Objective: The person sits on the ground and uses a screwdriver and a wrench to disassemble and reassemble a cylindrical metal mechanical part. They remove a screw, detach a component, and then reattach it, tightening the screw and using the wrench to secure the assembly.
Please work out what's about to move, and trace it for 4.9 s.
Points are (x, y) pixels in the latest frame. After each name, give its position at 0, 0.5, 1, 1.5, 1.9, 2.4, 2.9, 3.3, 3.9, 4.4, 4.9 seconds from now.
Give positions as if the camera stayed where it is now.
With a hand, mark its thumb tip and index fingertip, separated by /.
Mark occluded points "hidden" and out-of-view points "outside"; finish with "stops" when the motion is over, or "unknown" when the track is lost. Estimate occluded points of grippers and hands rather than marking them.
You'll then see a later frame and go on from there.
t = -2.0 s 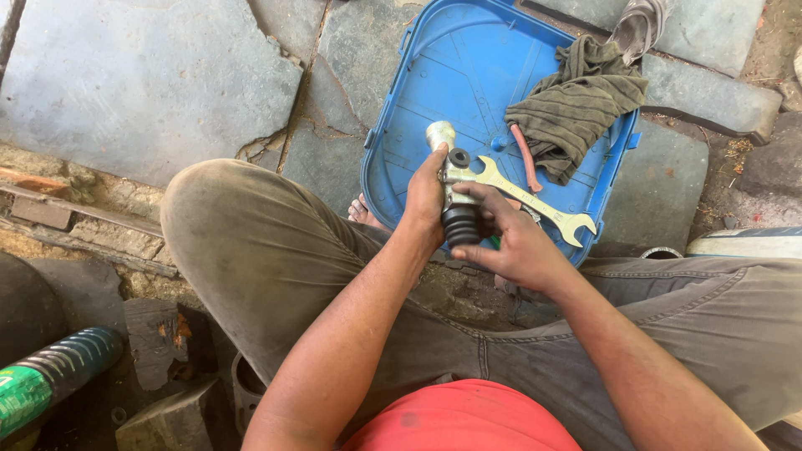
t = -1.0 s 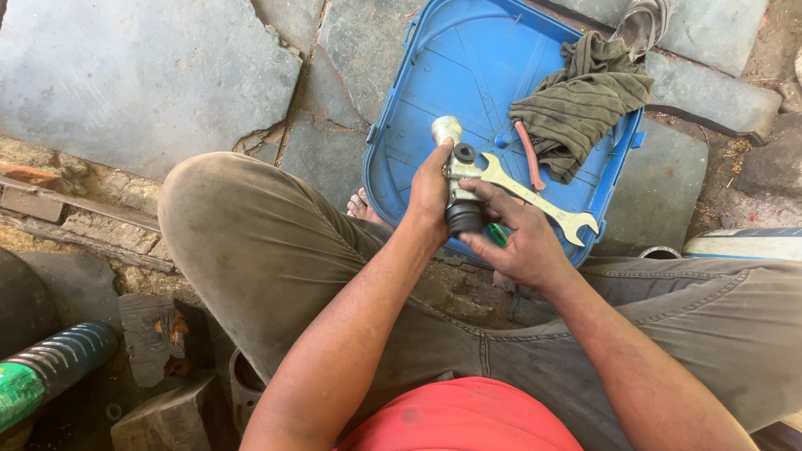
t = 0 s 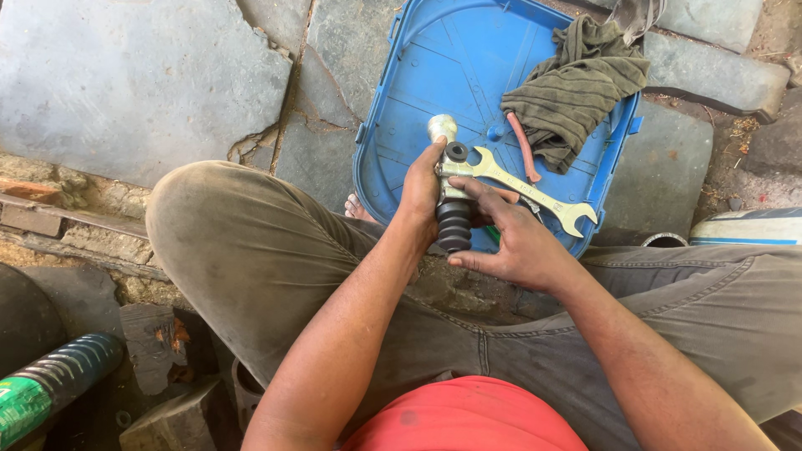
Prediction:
right hand: (451, 261)/(455, 179) (449, 234)/(456, 184) (447, 254)/(455, 181) (450, 250)/(454, 180) (454, 236)/(454, 184) (450, 250)/(462, 183) (449, 242)/(453, 186) (453, 235)/(458, 186) (451, 242)/(458, 184) (446, 251)/(453, 180) (443, 230)/(447, 178)

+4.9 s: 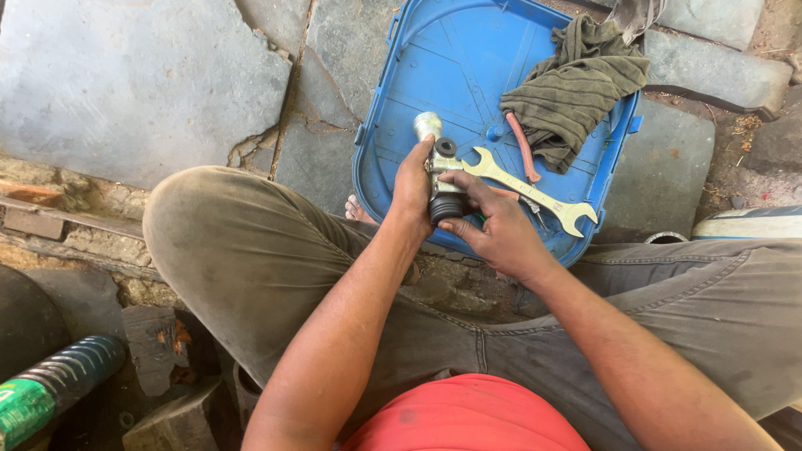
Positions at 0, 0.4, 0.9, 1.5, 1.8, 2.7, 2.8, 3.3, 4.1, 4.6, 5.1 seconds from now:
silver metal cylinder with black rubber boot: (442, 173) (444, 174) (447, 176) (446, 176) (451, 175) (456, 162) (453, 165) (458, 168) (443, 193) stops
left hand: (427, 137)/(449, 148) (433, 136)/(454, 146) (434, 134)/(454, 147) (436, 133)/(456, 149) (441, 138)/(463, 156) (451, 132)/(464, 141) (461, 137)/(465, 140) (459, 141)/(472, 146) (449, 133)/(447, 131) stops
right hand: (437, 228)/(441, 176) (440, 232)/(447, 178) (434, 251)/(447, 175) (435, 249)/(446, 177) (437, 232)/(447, 182) (447, 230)/(449, 180) (444, 243)/(453, 179) (450, 233)/(451, 186) (423, 270)/(433, 210) (429, 263)/(433, 204) (430, 259)/(431, 209)

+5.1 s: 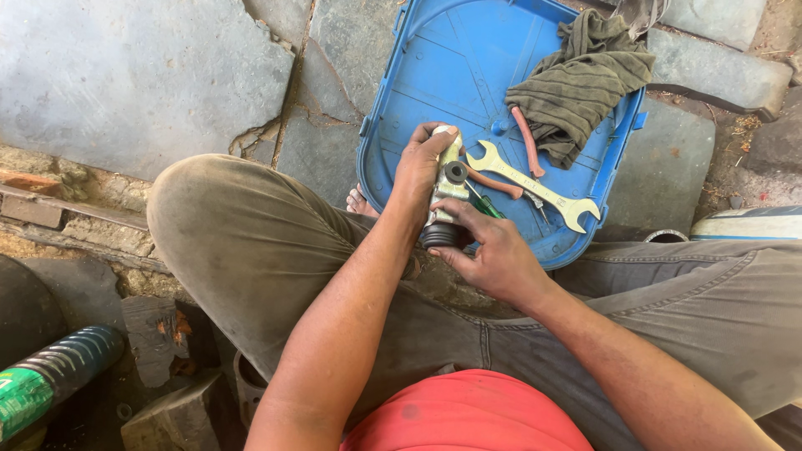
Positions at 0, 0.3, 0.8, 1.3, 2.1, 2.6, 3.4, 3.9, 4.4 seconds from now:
silver metal cylinder with black rubber boot: (446, 188) (447, 190) (445, 186) (449, 189) (452, 186) (469, 178) (471, 166) stops
left hand: (451, 129)/(449, 129) (451, 129)/(448, 130) (449, 130)/(446, 129) (455, 132)/(451, 130) (451, 134)/(451, 128) (467, 142)/(466, 115) (468, 147)/(480, 134) (463, 138)/(483, 133) (462, 133)/(486, 133)
right hand: (434, 255)/(436, 205) (433, 268)/(436, 205) (429, 251)/(432, 205) (434, 257)/(440, 207) (439, 248)/(442, 201) (459, 233)/(465, 177) (458, 215)/(467, 172) (450, 231)/(465, 172) (455, 220)/(464, 165)

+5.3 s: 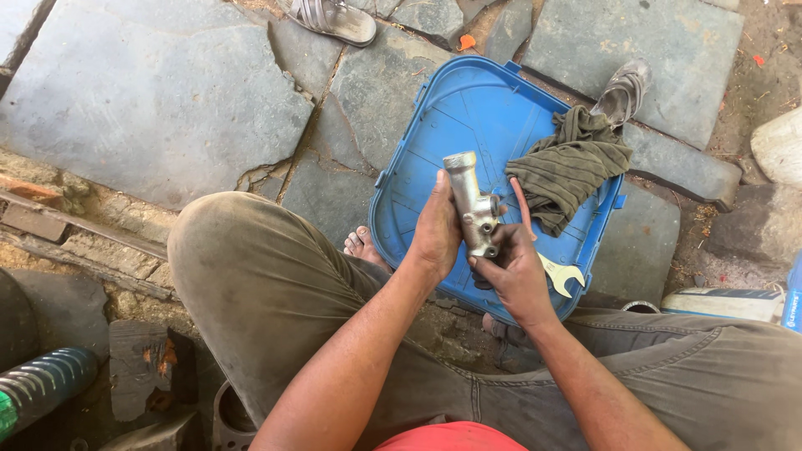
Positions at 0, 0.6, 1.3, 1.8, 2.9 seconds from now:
silver metal cylinder with black rubber boot: (474, 213) (484, 228) (469, 226) (417, 210) (434, 213)
olive green striped rag: (568, 165) (568, 165) (568, 165) (568, 165) outside
left hand: (436, 174)/(477, 176) (445, 175)/(487, 179) (457, 178)/(458, 182) (373, 165)/(408, 166) (397, 166)/(422, 169)
right hand: (473, 258)/(492, 241) (504, 241)/(482, 220) (498, 231)/(459, 238) (508, 237)/(522, 219) outside

